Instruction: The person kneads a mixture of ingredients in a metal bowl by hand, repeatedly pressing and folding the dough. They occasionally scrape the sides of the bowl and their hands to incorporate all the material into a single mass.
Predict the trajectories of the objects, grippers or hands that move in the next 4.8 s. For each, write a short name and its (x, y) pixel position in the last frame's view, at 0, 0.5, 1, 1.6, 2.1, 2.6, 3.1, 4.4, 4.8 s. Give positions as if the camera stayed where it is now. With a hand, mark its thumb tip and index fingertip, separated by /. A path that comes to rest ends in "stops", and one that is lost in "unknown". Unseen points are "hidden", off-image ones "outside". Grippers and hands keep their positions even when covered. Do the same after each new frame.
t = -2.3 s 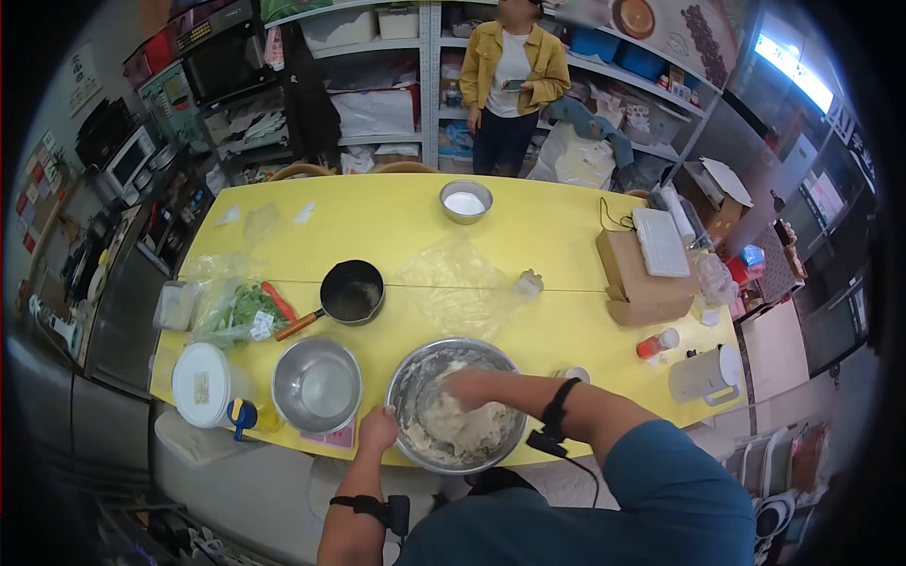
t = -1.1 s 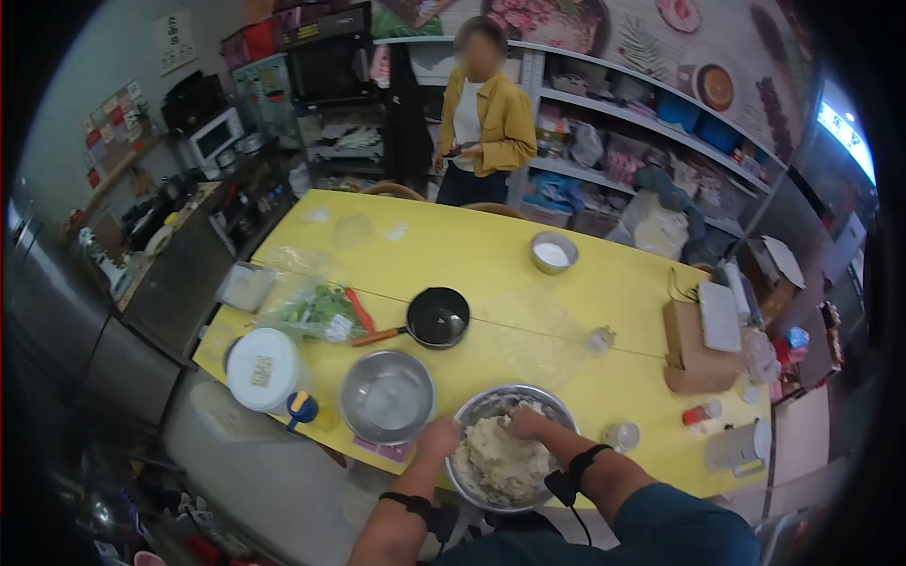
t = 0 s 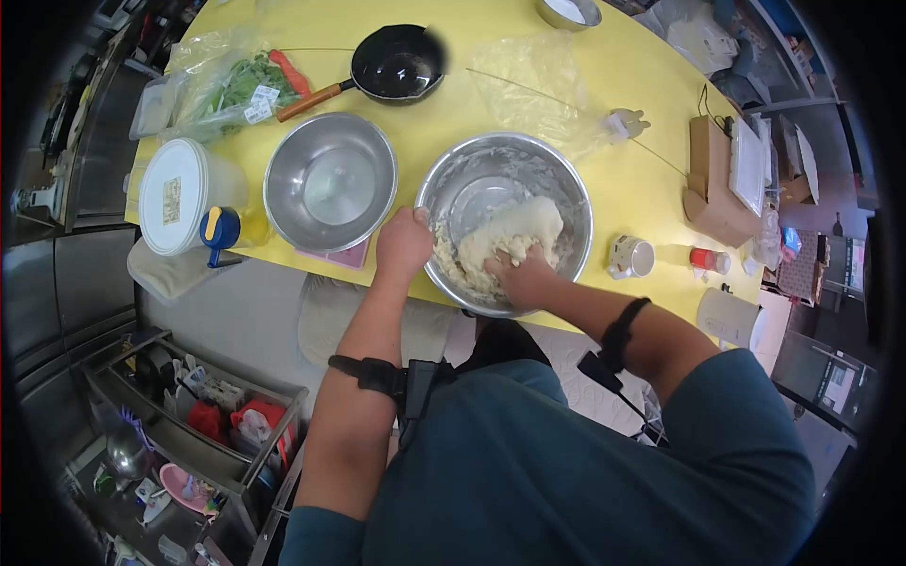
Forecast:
large steel mixing bowl: (504, 224) (494, 208) (494, 209) (495, 207) (492, 201) (491, 202) (495, 222) (505, 211) (502, 210)
pale lump of dough: (503, 243) (503, 246) (494, 248) (491, 229) (488, 230) (490, 227) (496, 251) (509, 226) (514, 233)
left hand: (422, 211)/(413, 222) (415, 217)/(411, 230) (415, 218)/(408, 230) (419, 220)/(414, 232) (415, 235)/(408, 227) (415, 218)/(407, 232) (413, 218)/(402, 227) (432, 242)/(426, 255) (439, 270)/(429, 262)
right hand: (506, 284)/(491, 267) (513, 222)/(502, 196) (513, 261)/(510, 231) (494, 247)/(479, 226) (463, 224)/(452, 185) (454, 222)/(446, 210) (465, 271)/(458, 270) (506, 229)/(487, 207) (534, 230)/(532, 224)

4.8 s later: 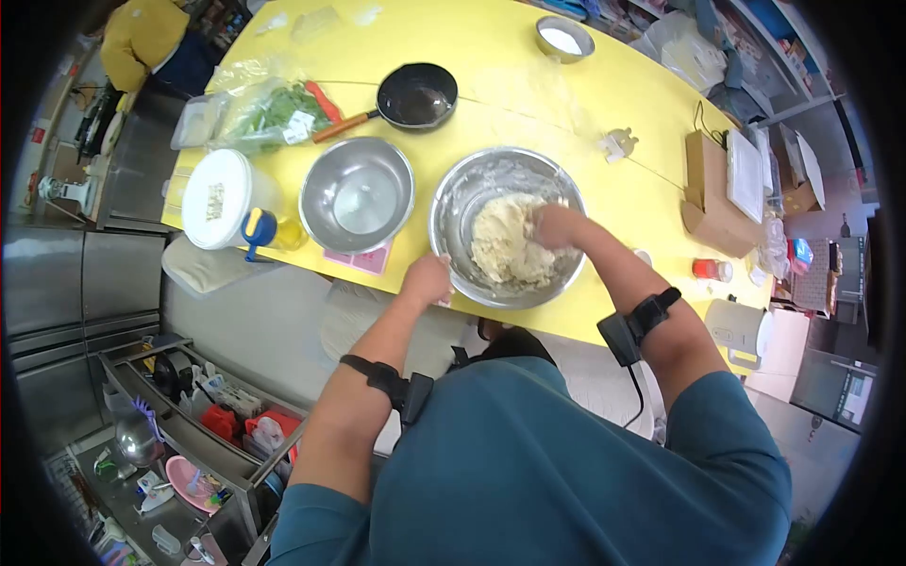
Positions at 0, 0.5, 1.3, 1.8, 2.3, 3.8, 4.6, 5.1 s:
left hand: (450, 275)/(441, 269) (449, 283)/(441, 262) (444, 261)/(431, 262) (468, 263)/(466, 259) (478, 258)/(477, 246) (482, 243)/(493, 217) (451, 268)/(452, 256) (457, 269)/(456, 278)
right hand: (532, 237)/(532, 233) (508, 235)/(520, 242) (508, 263)/(506, 249) (513, 248)/(500, 238) (524, 244)/(506, 227) (531, 237)/(527, 229) (505, 201)/(504, 194) (500, 198)/(500, 184)

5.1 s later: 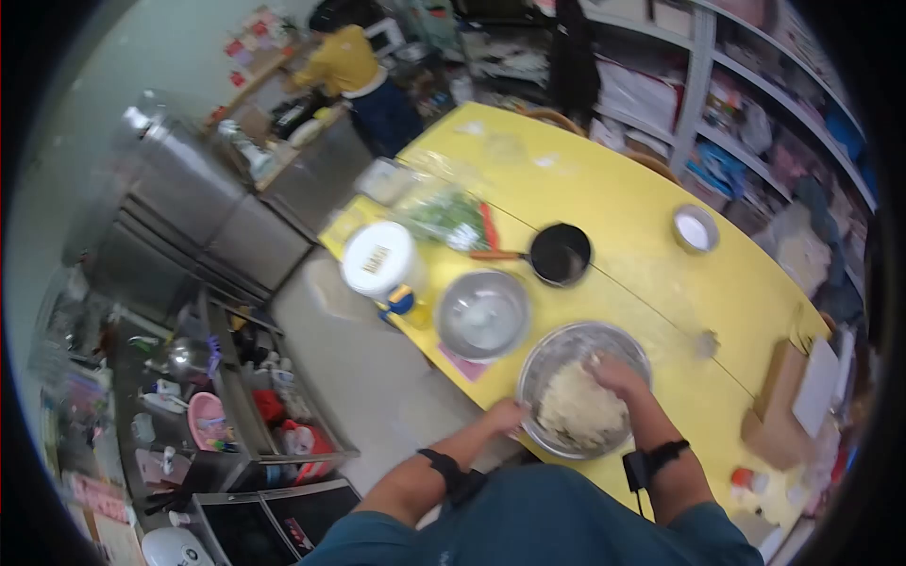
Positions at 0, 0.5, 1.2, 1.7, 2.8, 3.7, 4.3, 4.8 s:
pale lump of dough: (580, 403) (585, 400) (579, 422) (573, 409) (584, 410) (568, 418) (574, 414) (576, 414)
left hand: (530, 405)/(526, 412) (527, 392)/(521, 409) stops
right hand: (584, 364)/(592, 353) (594, 350)/(608, 358) (575, 439)/(569, 433) (568, 395)/(566, 376) (562, 423)/(557, 407) (580, 417)/(593, 408) (581, 418)/(579, 401) (576, 395)/(599, 387)

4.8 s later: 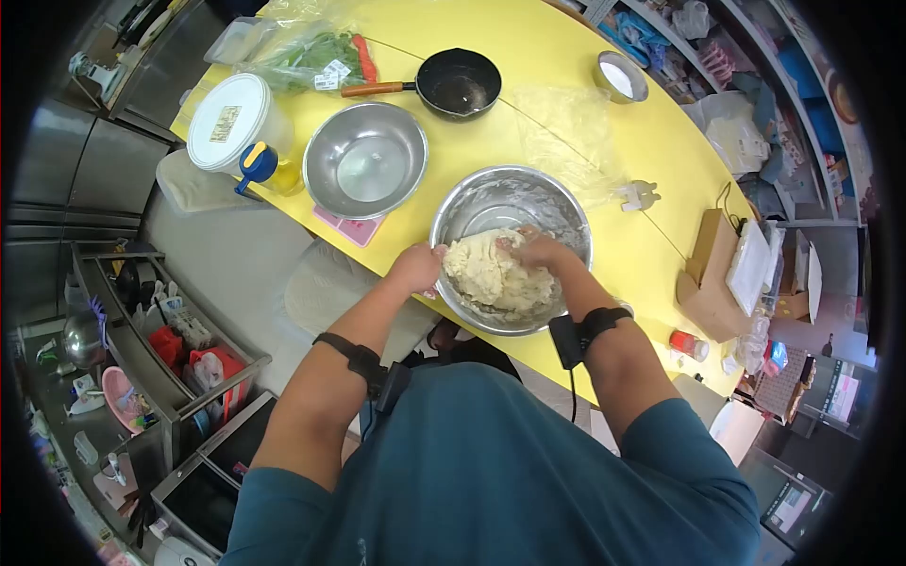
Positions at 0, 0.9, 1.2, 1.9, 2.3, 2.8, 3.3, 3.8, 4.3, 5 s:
large steel mixing bowl: (511, 249) (505, 265) (502, 265) (503, 266) (502, 267) (498, 262) (499, 263) (498, 263) (500, 265) (495, 270)
left hand: (445, 246)/(437, 267) (440, 264)/(426, 285) (437, 264)/(423, 284) (435, 266)/(423, 290) (438, 267)/(424, 291) (437, 266)/(424, 288) (437, 266)/(426, 287) (439, 267)/(426, 288) (437, 269)/(427, 291) (430, 273)/(417, 293)
right hand: (497, 247)/(520, 237) (538, 254)/(524, 232) (520, 308)/(508, 285) (497, 295)/(488, 287) (460, 277)/(466, 284) (455, 265)/(461, 263) (496, 278)/(505, 285) (482, 301)/(491, 304) (507, 275)/(515, 279) (506, 289)/(514, 296)

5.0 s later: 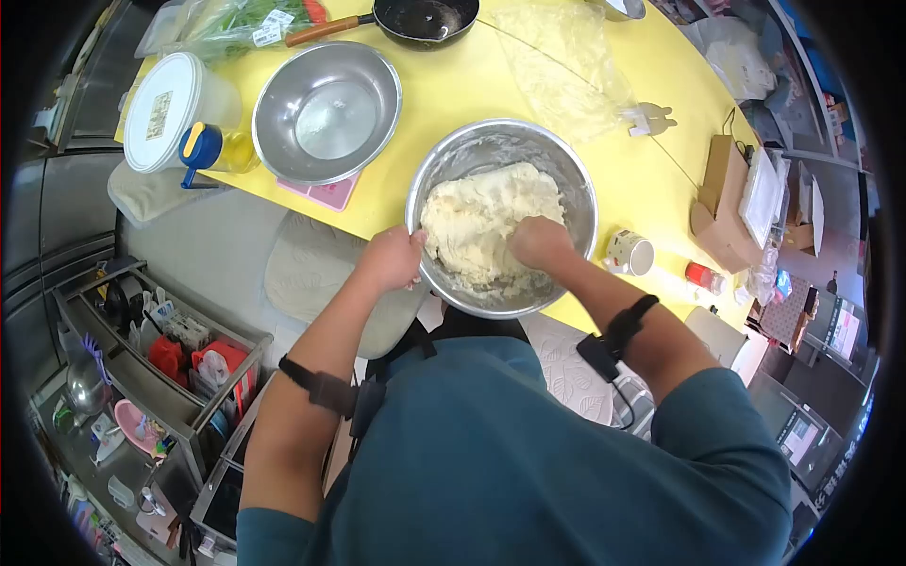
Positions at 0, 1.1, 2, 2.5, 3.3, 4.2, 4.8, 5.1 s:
pale lump of dough: (488, 221) (490, 233) (493, 225) (484, 235) (493, 234) (489, 233) (484, 230) (492, 259)
left hand: (425, 232)/(412, 256) (428, 237)/(417, 260) (427, 219)/(418, 241) (432, 220)/(419, 248) (429, 212)/(415, 236) (436, 206)/(422, 225) stops
right hand: (514, 236)/(523, 242) (496, 171)/(499, 160) (493, 243)/(481, 222) (433, 186)/(449, 186) (486, 241)/(475, 216) (471, 226)/(489, 215) (473, 162)/(477, 162) (486, 263)/(493, 254)

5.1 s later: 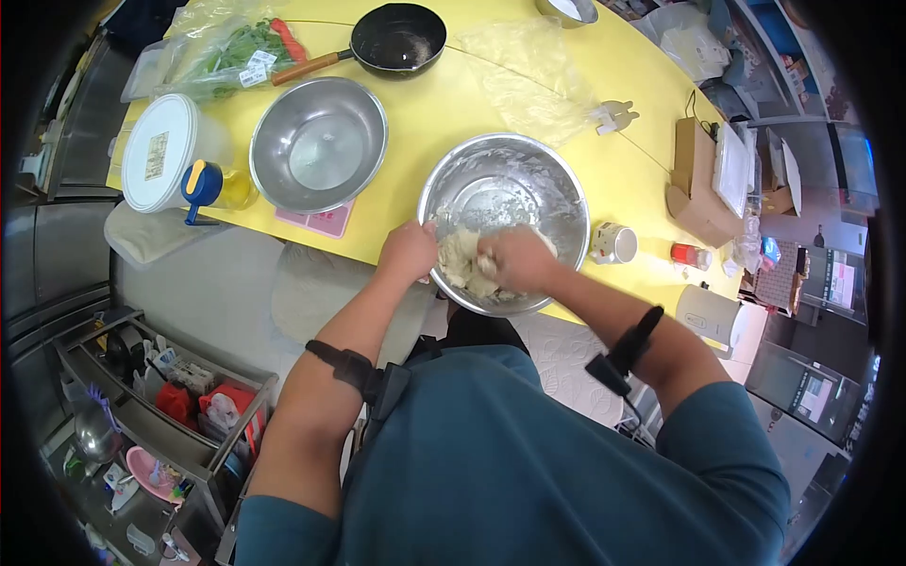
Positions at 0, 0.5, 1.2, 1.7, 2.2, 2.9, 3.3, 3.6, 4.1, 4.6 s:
large steel mixing bowl: (504, 224) (502, 221) (503, 234) (504, 235) (509, 247) (505, 221) (501, 227) (512, 231) (505, 231) (491, 251)
pale lump of dough: (487, 262) (486, 239) (478, 253) (487, 243) (473, 272) (488, 230) (487, 246) (492, 261) (491, 248) (481, 274)
left hand: (432, 224)/(423, 242) (431, 226)/(418, 245) (431, 231)/(419, 249) (433, 232)/(423, 249) (442, 230)/(431, 247) (437, 204)/(423, 220) (434, 204)/(422, 223) (447, 207)/(433, 225) (444, 208)/(430, 226) (433, 210)/(416, 222)
right hand: (482, 266)/(488, 258) (465, 201)/(462, 180) (467, 258)/(479, 245) (504, 191)/(513, 179) (482, 283)/(482, 264) (486, 177)/(483, 174) (458, 222)/(462, 220) (505, 291)/(501, 284) (482, 207)/(472, 202) (437, 245)/(451, 247)

